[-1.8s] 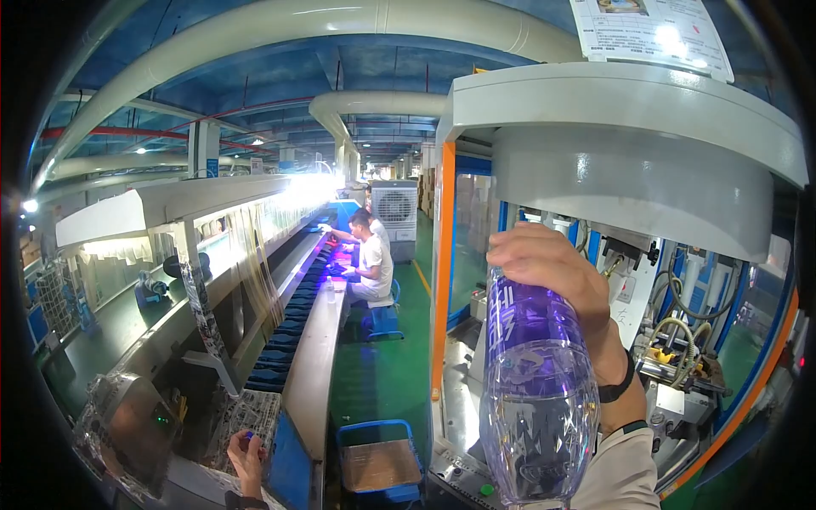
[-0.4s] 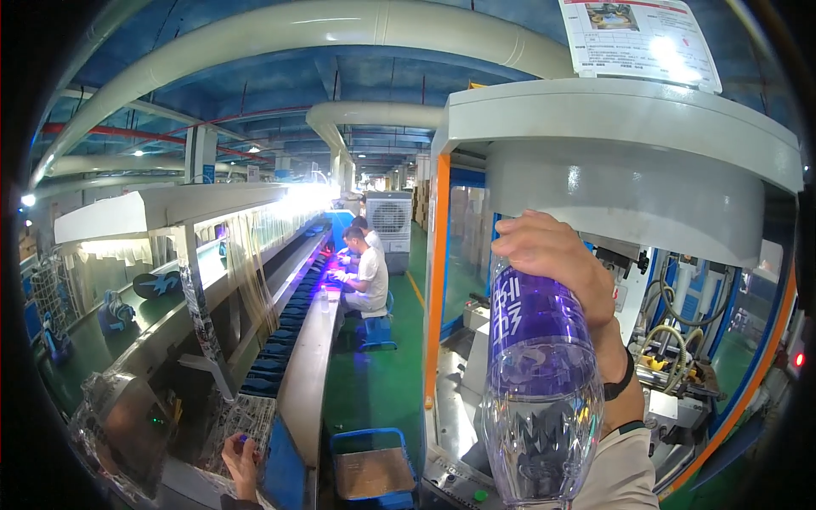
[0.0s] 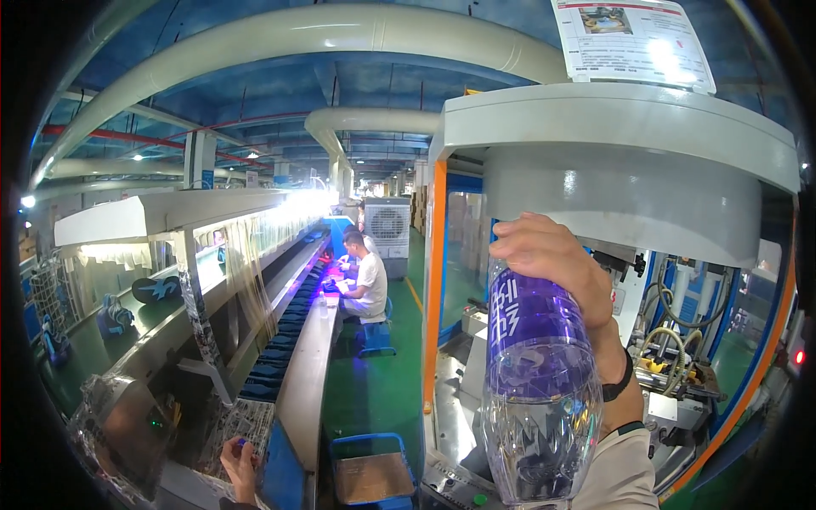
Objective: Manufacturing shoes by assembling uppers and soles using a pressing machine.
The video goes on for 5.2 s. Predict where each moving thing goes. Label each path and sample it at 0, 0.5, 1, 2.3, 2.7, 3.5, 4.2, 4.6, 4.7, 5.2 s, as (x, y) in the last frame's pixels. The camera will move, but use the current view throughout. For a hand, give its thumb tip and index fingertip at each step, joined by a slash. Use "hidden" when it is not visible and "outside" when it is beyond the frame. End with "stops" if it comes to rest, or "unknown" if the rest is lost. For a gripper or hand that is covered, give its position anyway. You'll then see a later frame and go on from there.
clear water bottle with purple label: (541, 372) (548, 376) (567, 371) outside outside hidden hidden hidden hidden hidden
purple bottle cap: (238, 446) (238, 445) (238, 445) (465, 502) outside hidden hidden hidden hidden hidden
left hand: (246, 444)/(242, 441) (246, 444)/(241, 440) (246, 441)/(243, 442) (462, 509)/(469, 497) outside unknown
right hand: (499, 312)/(511, 262) (504, 312)/(519, 257) (521, 310)/(542, 241) outside outside unknown

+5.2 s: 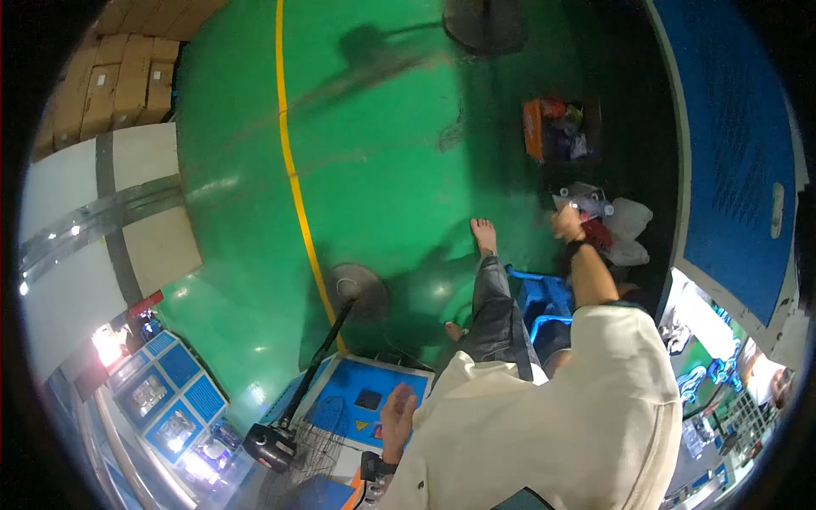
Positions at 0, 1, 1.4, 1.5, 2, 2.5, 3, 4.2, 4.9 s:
left hand: (415, 399)/(405, 386) outside outside outside outside outside outside outside/(698, 502) outside
right hand: (556, 213)/(555, 208) (423, 328)/(419, 319) (416, 384)/(410, 380) (417, 377)/(413, 374) (408, 365)/(404, 359) (434, 436)/(433, 433) outside outside outside

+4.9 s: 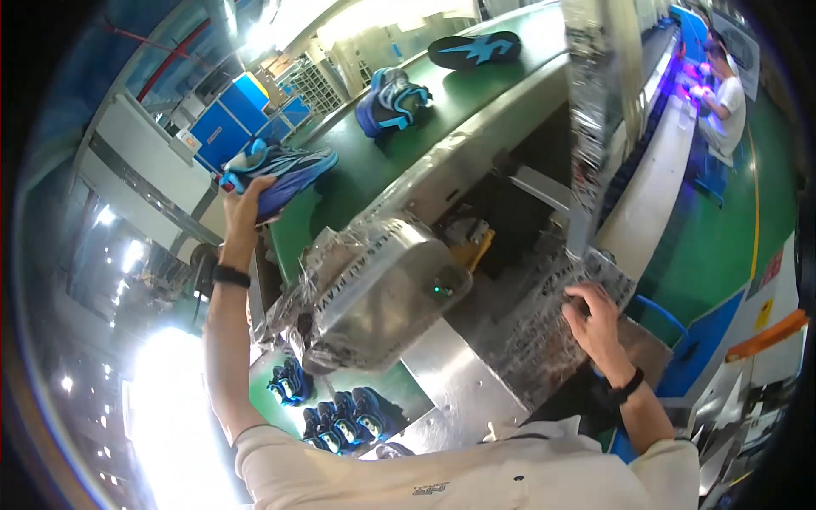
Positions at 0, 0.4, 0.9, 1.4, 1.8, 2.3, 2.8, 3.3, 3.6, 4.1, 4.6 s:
black and blue sneaker: (278, 176) (423, 327) (590, 326) (570, 308) (665, 374) hidden hidden hidden hidden hidden hidden
black and blue sneaker: hidden hidden hidden hidden hidden hidden hidden hidden (702, 430) (622, 470) (513, 454)
left hand: (268, 182)/(267, 183) (413, 377)/(378, 342) (595, 382)/(574, 333) (587, 376)/(571, 337) (632, 402)/(625, 355) unknown
right hand: (567, 307)/(574, 292) (532, 405)/(547, 337) (586, 327)/(584, 269) (591, 322)/(597, 277) (664, 399)/(684, 367) unknown

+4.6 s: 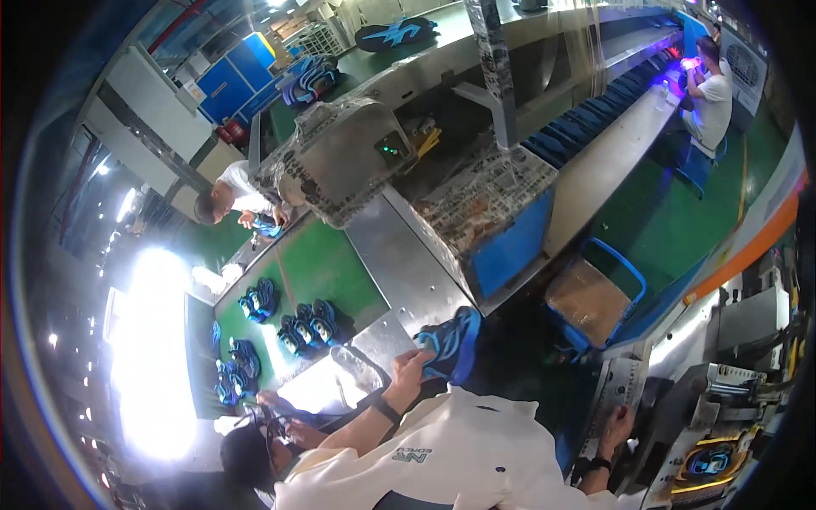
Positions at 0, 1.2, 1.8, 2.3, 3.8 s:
black and blue sneaker: (447, 346) (339, 272) (311, 244) stops
black and blue sneaker: (309, 80) (309, 80) (313, 79) (309, 56) outside
left hand: (432, 351)/(434, 349) (336, 278)/(340, 284) (342, 249)/(324, 248) (422, 282)/(430, 287) (682, 494)/(688, 481)
right hand: (618, 409)/(622, 407) (396, 32)/(410, 24) (317, 55)/(332, 57) (318, 44)/(322, 24) outside

